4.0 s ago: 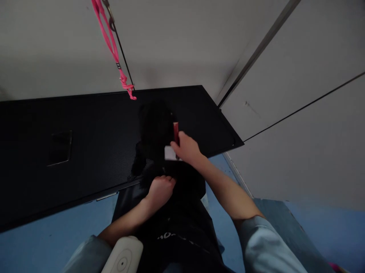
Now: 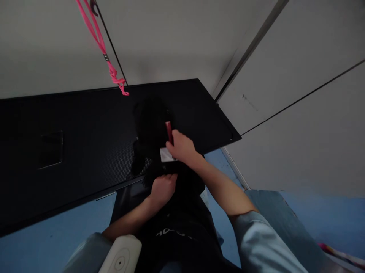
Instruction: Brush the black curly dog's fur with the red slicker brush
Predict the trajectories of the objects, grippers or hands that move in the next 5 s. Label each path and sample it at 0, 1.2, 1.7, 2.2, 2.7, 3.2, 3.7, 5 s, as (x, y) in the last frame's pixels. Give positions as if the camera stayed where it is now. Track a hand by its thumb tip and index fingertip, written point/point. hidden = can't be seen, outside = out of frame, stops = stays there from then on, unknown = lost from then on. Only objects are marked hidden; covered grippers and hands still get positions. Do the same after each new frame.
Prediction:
red slicker brush: (170, 147) (174, 120) (170, 174) (159, 129) (161, 139) (161, 147) (162, 138) (161, 134)
left hand: (173, 180)/(175, 179) (160, 184)/(160, 187) (155, 168)/(157, 161) (165, 174)/(167, 174) (166, 174)/(168, 175) (165, 175)/(166, 176) (164, 175)/(166, 178) (166, 179)/(168, 181)
right hand: (167, 144)/(170, 140) (169, 127)/(172, 123) (170, 170)/(168, 167) (154, 135)/(156, 129) (158, 135)/(161, 131) (161, 137)/(163, 133) (161, 136)/(163, 131) (157, 138)/(160, 134)

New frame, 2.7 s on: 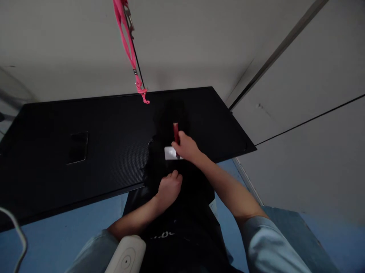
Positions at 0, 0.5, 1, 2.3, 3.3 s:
red slicker brush: (176, 146) (175, 154) (177, 145) (176, 141) (180, 159)
left hand: (177, 181)/(179, 182) (176, 182)/(177, 183) (176, 182)/(177, 184) (178, 185)/(179, 188) (179, 187)/(178, 191)
right hand: (174, 143)/(176, 139) (176, 144)/(178, 140) (176, 143)/(178, 138) (172, 145)/(175, 141) (182, 147)/(186, 143)

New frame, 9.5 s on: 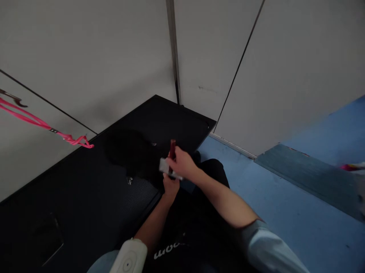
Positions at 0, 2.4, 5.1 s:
red slicker brush: (171, 162) (153, 210) (136, 205)
black curly dog: (136, 154) (126, 170) (127, 163)
left hand: (177, 175)/(171, 171) (121, 197)/(120, 196) (122, 188)/(124, 182)
right hand: (176, 151)/(179, 149) (156, 217)/(152, 219) (130, 218)/(131, 219)

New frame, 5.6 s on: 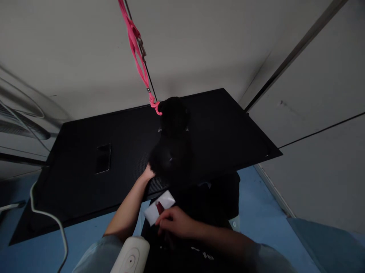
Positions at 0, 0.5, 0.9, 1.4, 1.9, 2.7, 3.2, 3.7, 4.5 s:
red slicker brush: (161, 211) (173, 172) (178, 219) (184, 162) (200, 151) (230, 154) (203, 167) (228, 159) (200, 160)
black curly dog: (172, 144) (173, 140) (175, 143) (174, 140) (175, 143) (178, 147) (177, 150) (182, 155) (180, 150)
left hand: (161, 164)/(160, 163) (166, 166)/(166, 164) (168, 167)/(169, 162) (170, 167)/(170, 159) unknown
right hand: (158, 211)/(157, 214) (168, 190)/(165, 193) (179, 251)/(171, 222) (198, 156)/(198, 156) (200, 148)/(200, 150) (221, 155)/(219, 155) (211, 161)/(210, 160) (223, 161)/(223, 159) (203, 150)/(203, 150)

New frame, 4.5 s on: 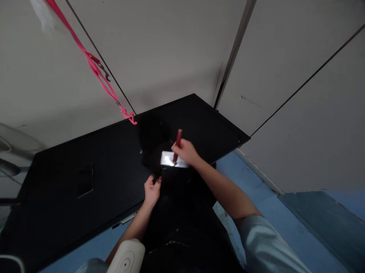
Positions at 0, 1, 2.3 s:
red slicker brush: (176, 154) (186, 129) (178, 121)
right hand: (176, 145)/(177, 145) (181, 133)/(182, 132) (173, 130)/(175, 128)

